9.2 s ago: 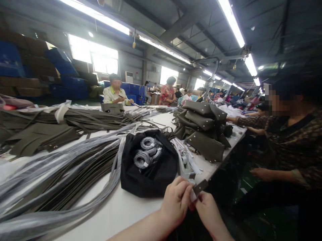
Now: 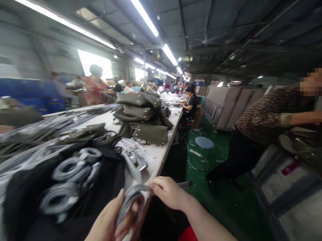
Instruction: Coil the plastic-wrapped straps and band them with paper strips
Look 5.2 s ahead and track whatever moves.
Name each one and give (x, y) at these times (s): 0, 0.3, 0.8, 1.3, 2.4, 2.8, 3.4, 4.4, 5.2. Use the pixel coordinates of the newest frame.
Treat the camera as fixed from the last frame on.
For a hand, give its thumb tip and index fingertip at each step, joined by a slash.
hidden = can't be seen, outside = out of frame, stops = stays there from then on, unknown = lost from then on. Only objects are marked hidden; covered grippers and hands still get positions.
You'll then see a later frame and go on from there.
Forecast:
plastic-wrapped olive strap: (134, 203) (120, 194) (130, 200) (132, 215) (131, 214) (132, 222) (119, 208) (113, 202) (70, 209)
white and brown paper strip: hidden hidden hidden hidden hidden hidden hidden (148, 149) (127, 213)
white paper strip: hidden hidden hidden hidden hidden hidden hidden (146, 149) (121, 215)
left hand: (121, 190)/(136, 210) (100, 186)/(121, 182) (134, 205)/(124, 215) (111, 213)/(138, 216) (121, 195)/(137, 191) (132, 208)/(139, 203) (118, 191)/(126, 189) (111, 186)/(117, 185) (52, 197)/(72, 186)
right hand: (150, 186)/(149, 196) (136, 208)/(141, 221) (148, 208)/(147, 206) (148, 196)/(149, 211) (137, 215)/(133, 210) (135, 222)/(134, 215) (150, 164)/(150, 165) (151, 155)/(152, 155) (135, 213)/(135, 212)

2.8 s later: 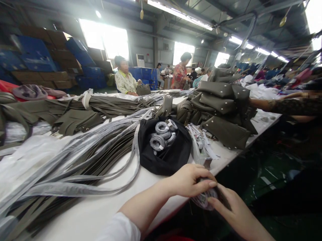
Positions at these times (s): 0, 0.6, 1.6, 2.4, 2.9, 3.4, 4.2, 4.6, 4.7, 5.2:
plastic-wrapped olive strap: (206, 194) (200, 176) (196, 168) (177, 152) (178, 155) (181, 155) (196, 158) (201, 161) stops
white and brown paper strip: hidden hidden (217, 142) (187, 179) (187, 179) (187, 177) (197, 173) (195, 146) (196, 146) (201, 173)
white paper strip: hidden hidden (217, 142) (184, 178) (184, 178) (185, 179) (188, 183) stops
left hand: (216, 186)/(218, 186) (204, 164)/(206, 165) (197, 155)/(199, 158) (173, 140)/(177, 139) (174, 141)/(180, 141) (177, 142)/(183, 142) (192, 158)/(193, 149) (196, 160)/(197, 153) (196, 158)/(199, 153) (196, 153)/(199, 151)
right hand: (208, 196)/(202, 189) (219, 158)/(218, 159) (219, 151)/(220, 151) (193, 185)/(192, 184) (193, 185)/(192, 184) (195, 180)/(192, 180) (197, 170)/(194, 173) (201, 167)/(199, 174) (200, 167)/(199, 174) (200, 182)/(202, 170)

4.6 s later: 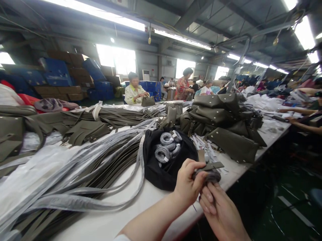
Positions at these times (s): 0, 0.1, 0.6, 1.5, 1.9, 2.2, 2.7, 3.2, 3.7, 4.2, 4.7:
plastic-wrapped olive strap: (209, 175) (209, 176) (209, 178) (213, 212) (212, 212) (216, 215) (218, 206) (218, 213) (217, 217) (213, 202) (216, 196)
white and brown paper strip: (202, 159) (203, 159) (210, 189) (216, 200) (219, 197) (221, 200) (222, 198) (220, 209) (220, 214) (218, 194) (217, 191)
left hand: (204, 173)/(205, 167) (204, 171)/(206, 166) (203, 166)/(206, 164) (215, 192)/(219, 195) (221, 203)/(221, 200) (224, 213)/(223, 191) (227, 206)/(221, 199) (223, 213)/(221, 213) (223, 214)/(221, 217) (219, 197)/(223, 192) (220, 185)/(218, 183)
right hand: (209, 181)/(208, 189) (208, 181)/(208, 189) (209, 199)/(210, 185) (218, 193)/(218, 197) (222, 197)/(221, 198) (222, 201)/(219, 196) (224, 198)/(221, 197) (223, 202)/(218, 201) (223, 204)/(223, 210) (224, 201)/(216, 188) (235, 198)/(232, 195)

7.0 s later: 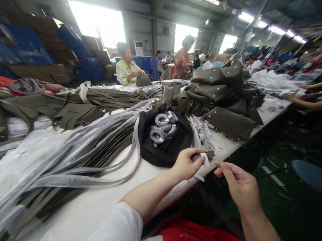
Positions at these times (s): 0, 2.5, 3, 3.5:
plastic-wrapped olive strap: (201, 158) (149, 129) (149, 129) hidden
plastic-wrapped olive strap: (103, 183) (124, 134) (193, 159) (177, 168)
white and brown paper strip: (204, 159) (149, 128) (149, 128) hidden
left hand: (204, 158)/(206, 152) (139, 138)/(136, 139) (201, 157)/(200, 151) (175, 135)/(191, 143)

